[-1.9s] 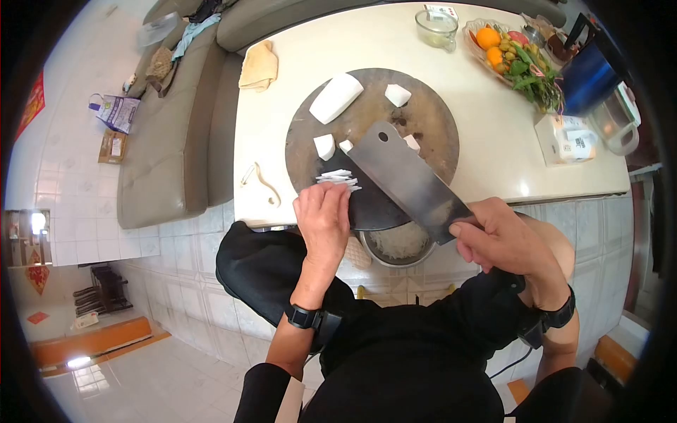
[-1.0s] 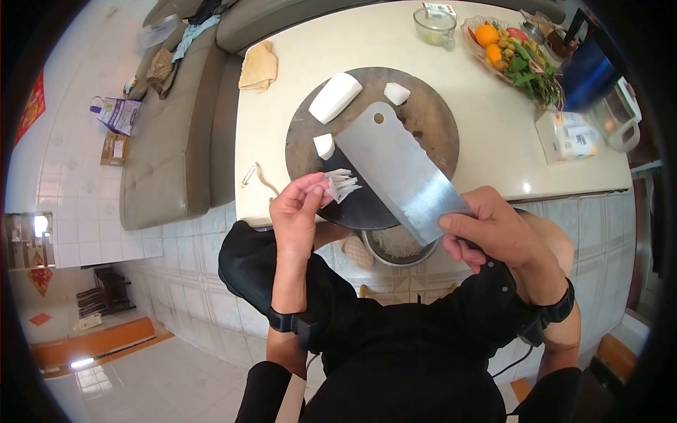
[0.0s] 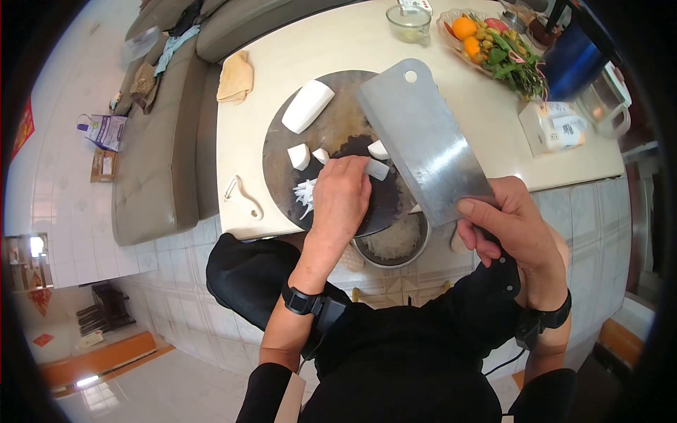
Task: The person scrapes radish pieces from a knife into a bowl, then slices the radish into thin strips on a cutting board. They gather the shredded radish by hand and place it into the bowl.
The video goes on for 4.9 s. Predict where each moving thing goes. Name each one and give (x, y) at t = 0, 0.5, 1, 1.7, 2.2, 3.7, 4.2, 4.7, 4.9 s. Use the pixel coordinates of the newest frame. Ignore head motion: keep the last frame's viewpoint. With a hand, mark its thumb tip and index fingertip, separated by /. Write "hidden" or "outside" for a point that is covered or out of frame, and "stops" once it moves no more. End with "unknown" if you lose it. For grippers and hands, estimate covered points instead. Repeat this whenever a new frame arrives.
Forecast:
steel cleaver with black handle: (434, 154) (426, 159) (403, 187) (396, 233) (382, 226) (390, 238) (389, 240) (390, 240) (377, 235)
thin square radish slice: (377, 169) (380, 167) (361, 213) (360, 207) (356, 205) (362, 214) (365, 218) (365, 219) (357, 217)
left hand: (364, 177)/(365, 161) (365, 180)/(371, 165) (348, 233)/(352, 214) (359, 243)/(356, 231) (358, 246)/(358, 233) (360, 249)/(359, 233) (357, 251)/(356, 237) stops
right hand: (462, 206)/(469, 231) (458, 210)/(469, 239) (445, 235)/(456, 248) (458, 262)/(448, 242) (445, 257)/(438, 239) (445, 273)/(440, 253) (447, 278)/(442, 258) (447, 278)/(445, 262) (437, 264)/(428, 254)

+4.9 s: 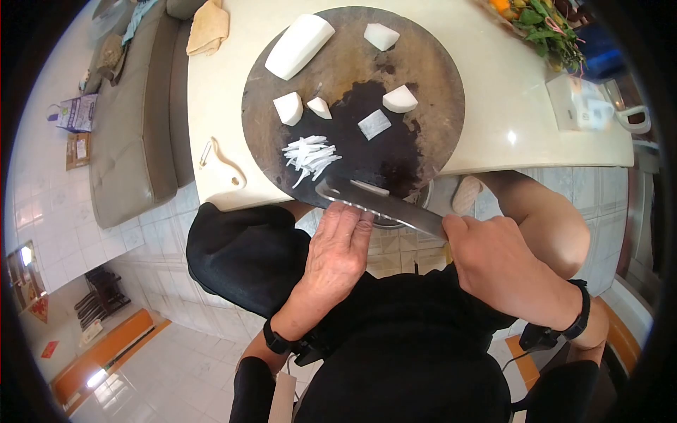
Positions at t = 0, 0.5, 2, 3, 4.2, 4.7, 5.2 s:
steel cleaver with black handle: (394, 209) (393, 212) (430, 191) (500, 160) (428, 199) (410, 190) (407, 193)
thin square radish slice: (369, 187) (369, 190) (337, 198) hidden hidden hidden hidden
thin square radish slice: (373, 125) (373, 125) (373, 125) (373, 125) (388, 169) stops
left hand: (364, 228)/(364, 211) (360, 234)/(363, 210) (328, 196)/(340, 170) (330, 169)/(330, 158) (378, 218)/(384, 200) stops
right hand: (465, 249)/(456, 237) (466, 257)/(464, 244) (471, 253)/(485, 279) (516, 222)/(510, 243) (497, 237)/(487, 225) (484, 241)/(482, 216) (481, 241)/(480, 223)

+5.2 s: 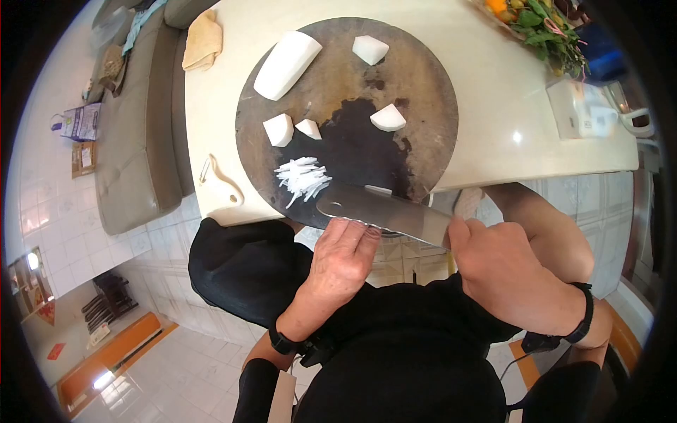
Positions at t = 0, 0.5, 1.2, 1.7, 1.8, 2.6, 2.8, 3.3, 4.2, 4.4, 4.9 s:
steel cleaver with black handle: (396, 215) (406, 221) (387, 215) (384, 217) (391, 218) (401, 228) (387, 219) (394, 224) (387, 220) (391, 207) (375, 241)
thin square radish slice: (378, 190) (384, 196) (374, 195) (376, 197) (381, 198) (386, 206) (379, 201) (383, 205) (373, 204) (371, 197) hidden
left hand: (371, 242)/(373, 224) (367, 242)/(372, 224) (368, 245)/(371, 225) (367, 245)/(372, 224) (366, 243)/(370, 222) (367, 244)/(370, 224) (367, 246)/(371, 223) (365, 250)/(371, 222) (362, 247)/(368, 223) (352, 231)/(352, 207) (327, 223)/(339, 191)
right hand: (471, 263)/(469, 246) (481, 265)/(470, 253) (459, 260)/(458, 244) (457, 261)/(454, 248) (463, 265)/(460, 250) (471, 268)/(464, 258) (460, 258)/(452, 249) (465, 258)/(462, 254) (462, 251)/(459, 245) (456, 249)/(458, 248) (409, 293)/(417, 307)

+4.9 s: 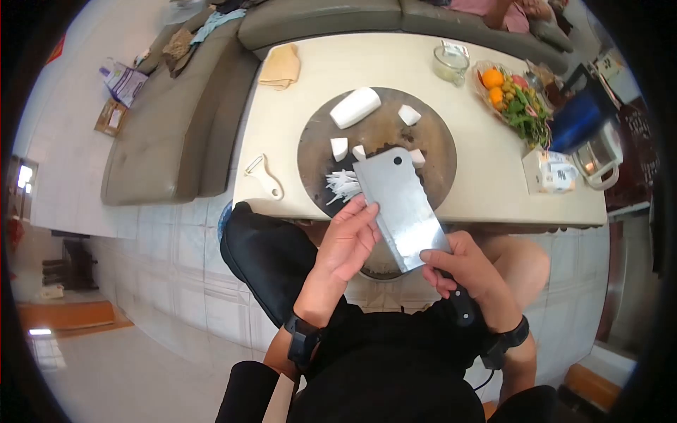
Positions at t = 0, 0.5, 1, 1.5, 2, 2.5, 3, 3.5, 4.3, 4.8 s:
steel cleaver with black handle: (405, 216) (414, 237) (376, 220) (360, 228) (425, 298) (410, 285) (420, 297) (422, 288) stops
pile of shredded radish strips: (342, 186) (342, 186) (358, 186) hidden hidden hidden hidden hidden hidden hidden
left hand: (372, 204)/(382, 188) (337, 181)/(341, 164) (353, 180)/(350, 163) (354, 191)/(349, 170) (416, 270)/(418, 248) (404, 254)/(407, 247) (383, 240)/(383, 234) (376, 245)/(372, 245) (358, 252)/(358, 249) (367, 250)/(363, 245)
right hand: (424, 256)/(428, 272) (418, 271)/(419, 286) (373, 252)/(369, 265) (353, 253)/(354, 269) (422, 328)/(422, 343) (411, 297)/(409, 304) (420, 309)/(419, 313) (421, 303)/(420, 306) stops

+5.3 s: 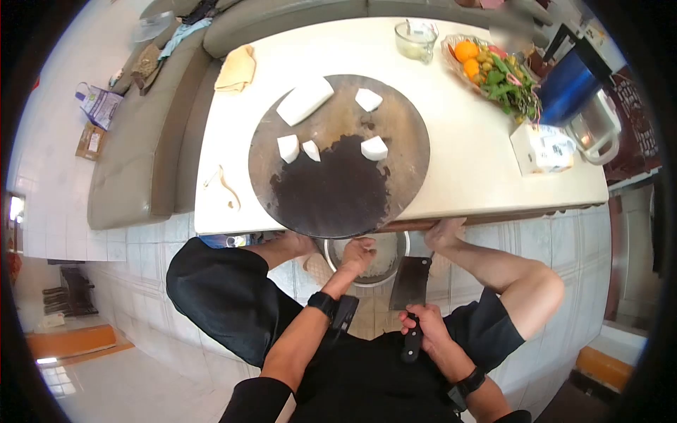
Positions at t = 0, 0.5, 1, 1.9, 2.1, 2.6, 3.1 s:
steel cleaver with black handle: (410, 288) (408, 287) (433, 279) (451, 248) (395, 133) (359, 126) (352, 133)
small white radish wedge: (311, 150) (311, 150) (321, 160) (342, 181) (338, 186) (329, 179) (325, 187)
left hand: (373, 253)/(374, 244) (377, 265)/(387, 251) (343, 146)/(347, 125) (345, 181)/(349, 174) (338, 185)/(347, 173) (319, 177)/(335, 161) (321, 185)/(329, 168)
right hand: (408, 306)/(405, 310) (407, 307)/(405, 309) (424, 308)/(420, 313) (461, 311)/(458, 313) (422, 201)/(420, 205) (390, 170)/(390, 182) (377, 175)/(377, 186)

